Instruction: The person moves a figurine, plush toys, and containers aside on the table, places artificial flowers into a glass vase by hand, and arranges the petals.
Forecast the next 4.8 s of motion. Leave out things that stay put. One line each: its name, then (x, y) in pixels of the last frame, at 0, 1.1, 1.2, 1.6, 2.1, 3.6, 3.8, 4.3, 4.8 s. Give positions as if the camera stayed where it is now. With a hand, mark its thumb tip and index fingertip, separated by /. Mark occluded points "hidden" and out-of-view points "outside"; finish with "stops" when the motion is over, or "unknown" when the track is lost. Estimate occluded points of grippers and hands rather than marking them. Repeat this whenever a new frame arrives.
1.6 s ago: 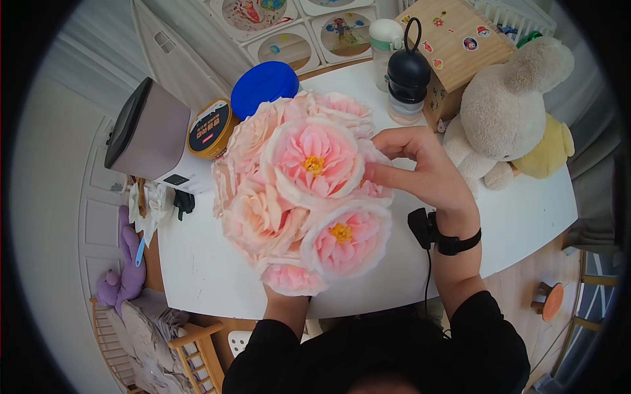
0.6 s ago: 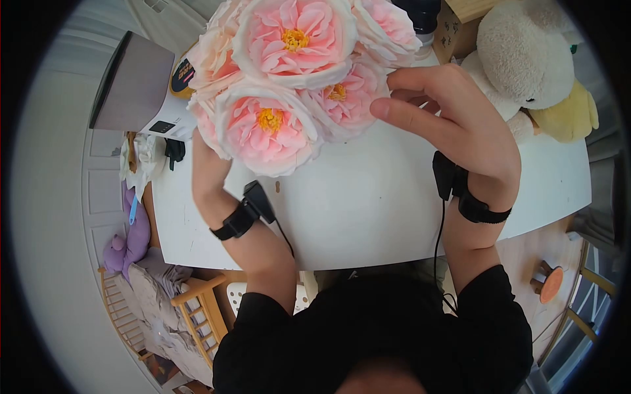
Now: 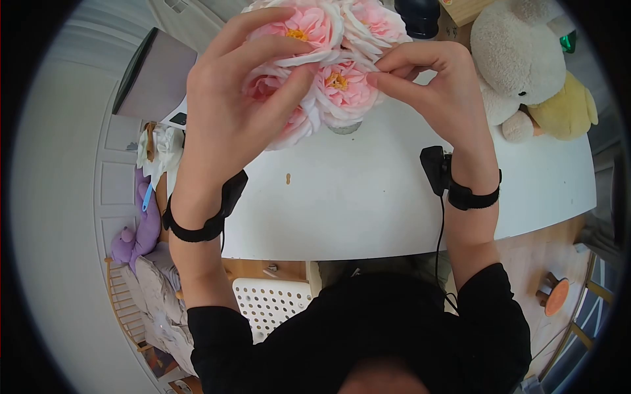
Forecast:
pink artificial flower bouquet: (320, 64) (317, 65) (317, 65) (316, 62) (307, 62) (269, 81) (277, 100) (316, 99) (310, 65)
left hand: (307, 76)/(301, 23) (264, 61)/(272, 24) (285, 60)/(292, 18) (317, 78)/(322, 34) (200, 117)/(197, 104) (266, 124)/(263, 77) (237, 140)/(245, 92) (236, 136)/(257, 95) (263, 113)/(285, 77)
right hand: (378, 78)/(380, 73) (440, 51)/(429, 27) (424, 42)/(407, 6) (387, 56)/(358, 23) (448, 45)/(436, 17) (409, 54)/(402, 19) (426, 52)/(422, 14) (411, 68)/(400, 28) (393, 67)/(375, 9)

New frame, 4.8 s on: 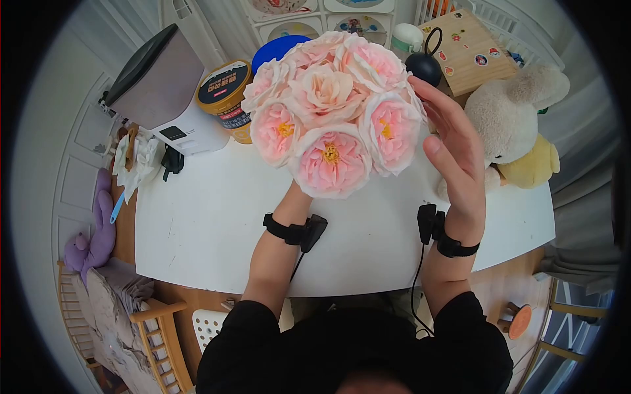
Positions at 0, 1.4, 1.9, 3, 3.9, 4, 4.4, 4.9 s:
pink artificial flower bouquet: (333, 113) (330, 130) (361, 119) (361, 115) hidden hidden hidden (333, 107)
left hand: (273, 148)/(295, 116) (253, 169)/(279, 142) unknown
right hand: (427, 141)/(421, 89) (408, 131)/(406, 112) (408, 130)/(411, 116) (416, 125)/(401, 86) (457, 129)/(424, 84) (456, 133)/(424, 86) (436, 115)/(428, 100) (377, 142)/(378, 112)

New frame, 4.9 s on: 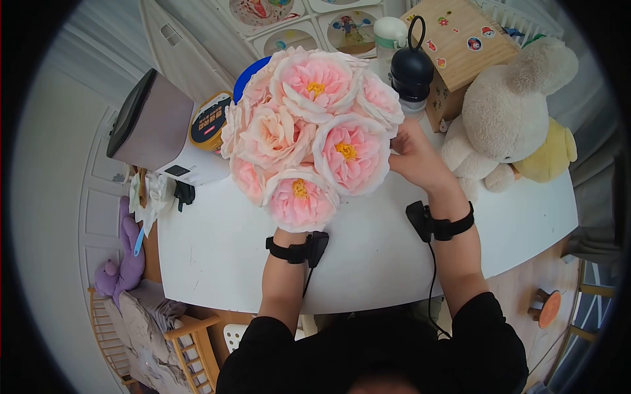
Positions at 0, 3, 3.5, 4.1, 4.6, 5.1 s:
pink artificial flower bouquet: (311, 135) (321, 135) (322, 137) (327, 137) (322, 129) (324, 130)
right hand: (367, 161)/(364, 127) (350, 159)/(346, 124) (361, 146)/(349, 123) (363, 145)/(361, 116) (334, 174)/(348, 129) (347, 156)/(348, 120)

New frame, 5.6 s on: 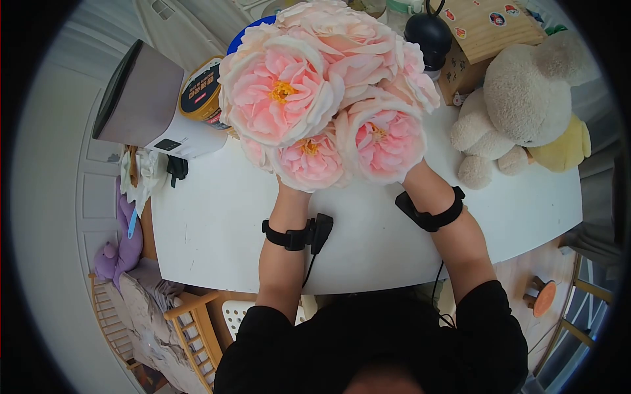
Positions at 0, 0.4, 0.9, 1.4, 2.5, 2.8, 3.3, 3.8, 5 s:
left hand: (292, 133)/(296, 114) (293, 132)/(302, 112) (288, 122)/(304, 109) (288, 137)/(299, 112) (318, 142)/(309, 116) (324, 141)/(314, 112) (315, 134)/(305, 110) (337, 140)/(301, 109) (324, 138)/(296, 110)
right hand: (368, 120)/(356, 94) (357, 127)/(357, 89) (350, 141)/(356, 94) (352, 133)/(360, 83) (338, 140)/(349, 100) (343, 136)/(356, 100) (352, 128)/(364, 93) (379, 117)/(376, 91) (385, 109)/(374, 92)

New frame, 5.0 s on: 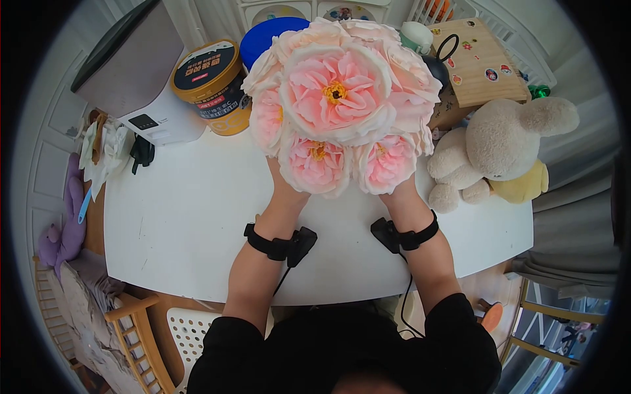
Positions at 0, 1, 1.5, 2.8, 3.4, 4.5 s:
pink artificial flower bouquet: (342, 105) (333, 111) (338, 113) (348, 113) (351, 114) (345, 110)
left hand: (322, 148)/(300, 115) (285, 154)/(287, 139) (293, 152)/(295, 133) (328, 168)/(318, 137) (325, 147)/(291, 107) (327, 161)/(321, 135)
right hand: (384, 132)/(375, 115) (353, 155)/(362, 130) (355, 150)/(367, 123) (388, 147)/(374, 128) (384, 139)/(376, 122) (371, 150)/(367, 122)

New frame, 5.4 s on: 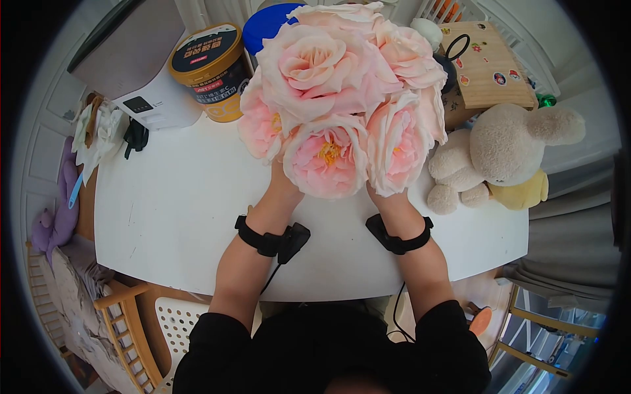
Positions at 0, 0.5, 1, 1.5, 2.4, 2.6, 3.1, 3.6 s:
left hand: (314, 144)/(318, 125) (298, 134)/(310, 123) (292, 132)/(308, 122) (310, 136)/(305, 106) (345, 149)/(328, 112) (338, 144)/(322, 111) (317, 151)/(312, 121) (322, 151)/(319, 120)
right hand: (380, 140)/(375, 113) (374, 143)/(383, 108) (386, 131)/(394, 102) (376, 135)/(383, 106) (378, 129)/(380, 108) (370, 134)/(375, 113) (375, 139)/(360, 126) (377, 136)/(363, 117)

